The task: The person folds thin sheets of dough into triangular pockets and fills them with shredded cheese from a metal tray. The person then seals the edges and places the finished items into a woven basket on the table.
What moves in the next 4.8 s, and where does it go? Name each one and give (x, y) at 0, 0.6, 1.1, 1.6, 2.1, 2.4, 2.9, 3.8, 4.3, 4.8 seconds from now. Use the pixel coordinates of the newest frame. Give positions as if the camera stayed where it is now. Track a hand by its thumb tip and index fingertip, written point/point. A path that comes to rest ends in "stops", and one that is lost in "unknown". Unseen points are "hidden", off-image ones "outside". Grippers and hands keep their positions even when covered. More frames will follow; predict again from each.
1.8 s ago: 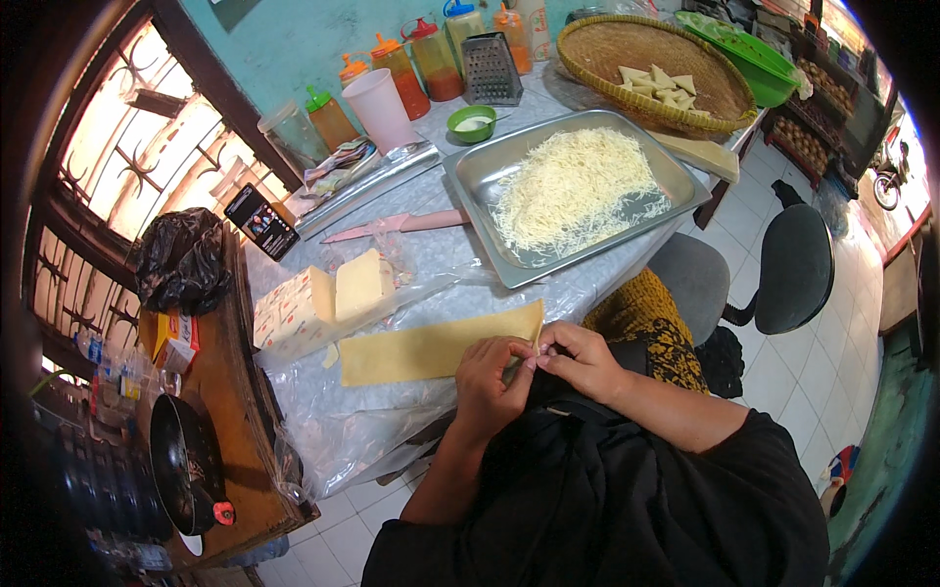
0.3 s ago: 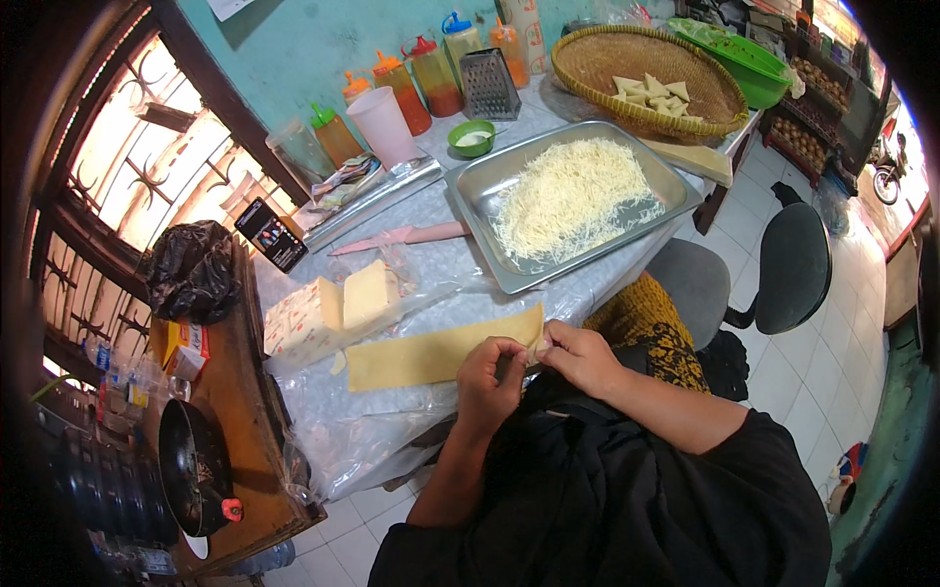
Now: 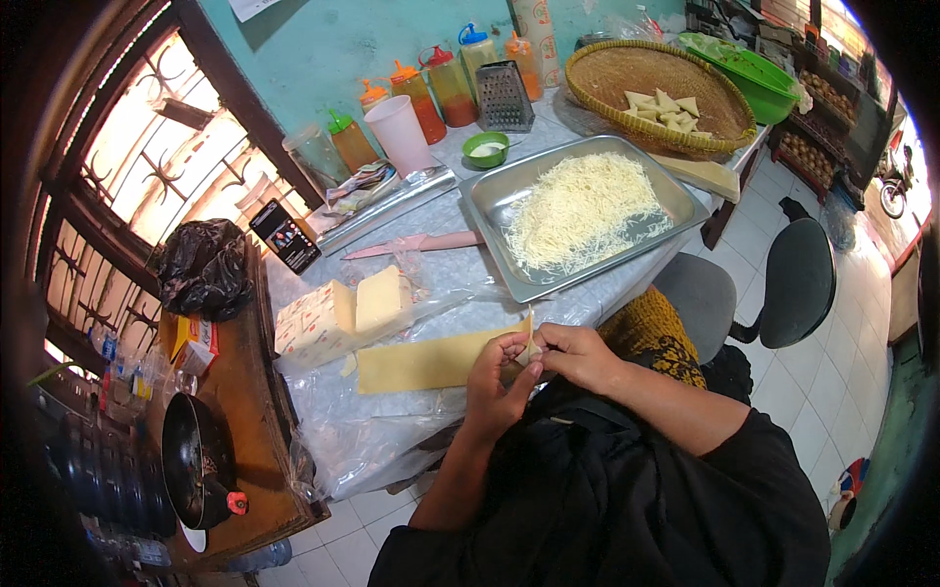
thin pale yellow dough sheet: (441, 361) (500, 349) (355, 362) (275, 352) (185, 264) (461, 303) (566, 306) (612, 347) (630, 326) (621, 352)
left hand: (534, 359)/(527, 347) (482, 343)/(479, 330) (239, 372)/(239, 355) (150, 344)/(153, 333) (121, 259)/(122, 230) (296, 249)/(300, 197) (445, 264)/(441, 232) (600, 410)/(598, 284) (577, 344)/(596, 294) (564, 313)/(614, 295)
right hand: (536, 358)/(537, 358) (546, 355)/(546, 356) (543, 350)/(546, 352) (542, 358)/(548, 362) (559, 359)/(572, 354) (598, 330)/(551, 342) (685, 324)/(619, 332) (653, 328)/(632, 291) (661, 334)/(638, 291) (652, 341)/(652, 327)

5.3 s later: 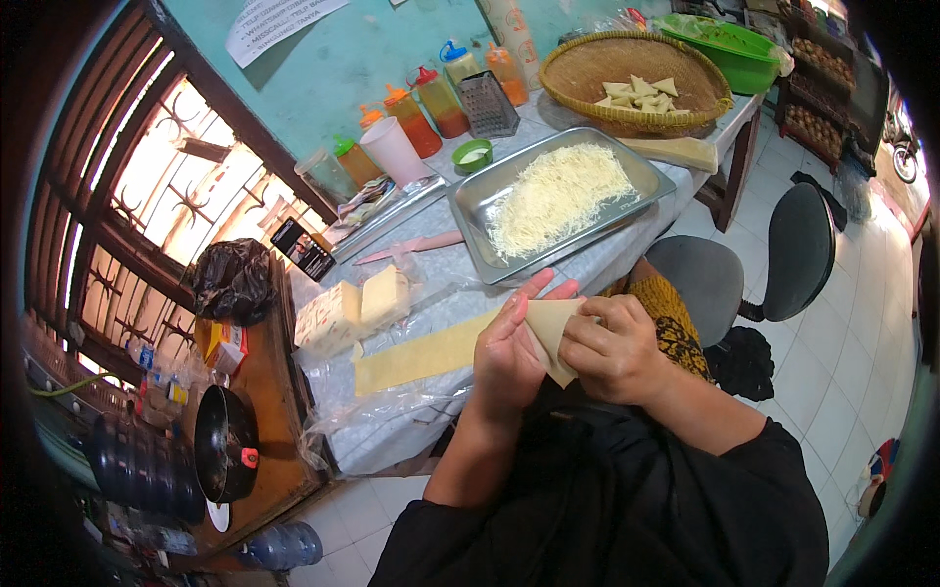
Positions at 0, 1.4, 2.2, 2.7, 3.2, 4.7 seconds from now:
thin pale yellow dough sheet: (552, 332) (590, 329) (489, 179) (508, 173) (514, 171) (501, 186)
left hand: (513, 293)/(550, 274) (571, 352)/(592, 305) (504, 192)/(489, 170) (522, 197)/(503, 169) stops
right hand: (577, 363)/(569, 347) (582, 276)/(571, 248) (542, 238)/(538, 232) (553, 247)/(546, 247) (600, 231)/(599, 232) (507, 171)/(493, 167)

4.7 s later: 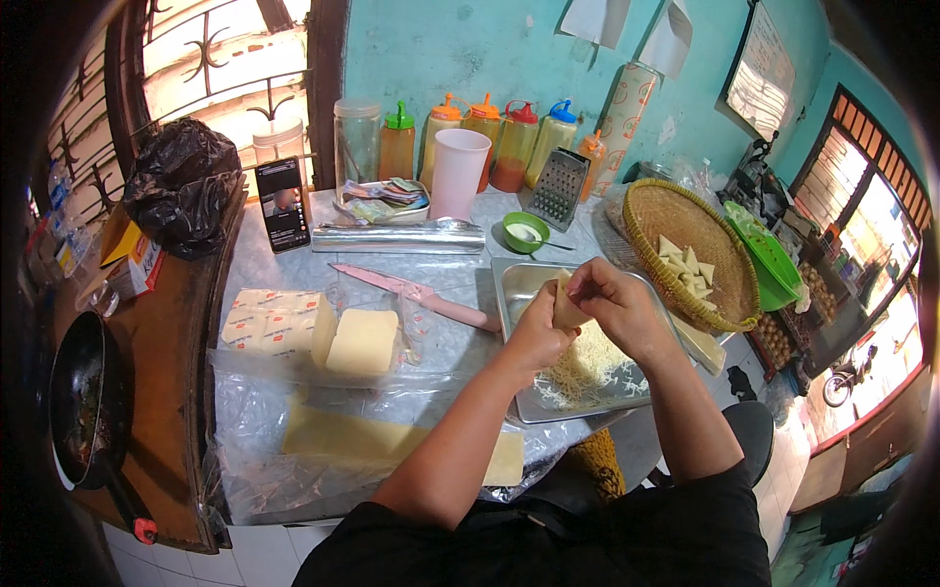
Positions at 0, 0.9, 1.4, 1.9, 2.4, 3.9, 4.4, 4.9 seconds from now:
thin pale yellow dough sheet: (568, 305) (579, 289) (578, 290) stops
left hand: (579, 331)/(576, 284) (586, 311)/(580, 286) (587, 316)/(582, 285) (584, 327)/(580, 286) (582, 329)/(579, 286) (580, 334)/(578, 285) (588, 323)/(581, 293) (596, 310)/(589, 292)
right hand: (591, 300)/(581, 286) (600, 367)/(584, 361) (614, 374)/(606, 362) (585, 399)/(574, 389) (605, 401)/(594, 397) (612, 289)/(592, 274) (586, 288)/(576, 274) (595, 293)/(583, 279)

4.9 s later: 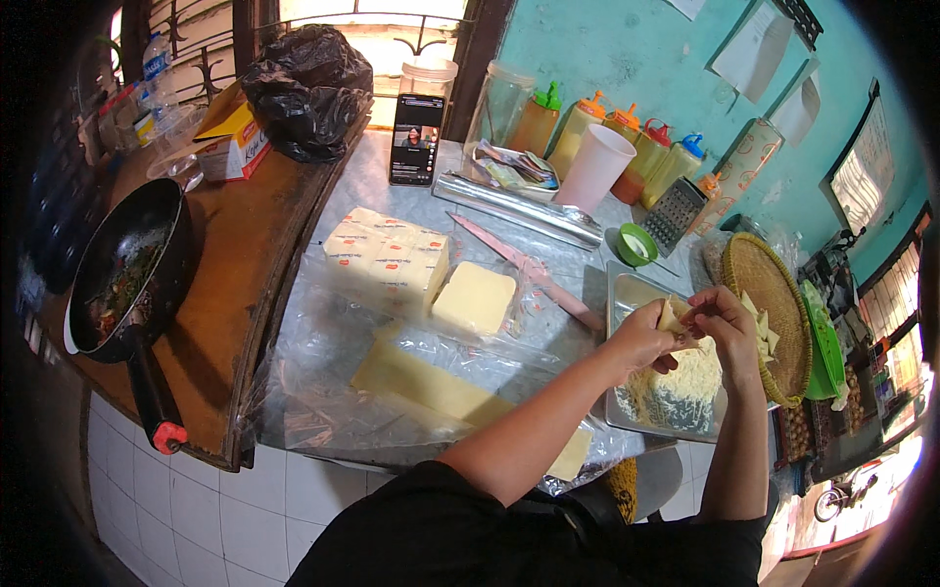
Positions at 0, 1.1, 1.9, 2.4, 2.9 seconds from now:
left hand: (691, 339)/(687, 321) (680, 343)/(687, 332) (678, 344)/(687, 330) (680, 350)/(683, 341) (690, 326)/(694, 317)
right hand: (697, 323)/(691, 307) (702, 320)/(695, 296) (695, 316)/(687, 296) (694, 349)/(692, 333) (678, 380)/(656, 371)

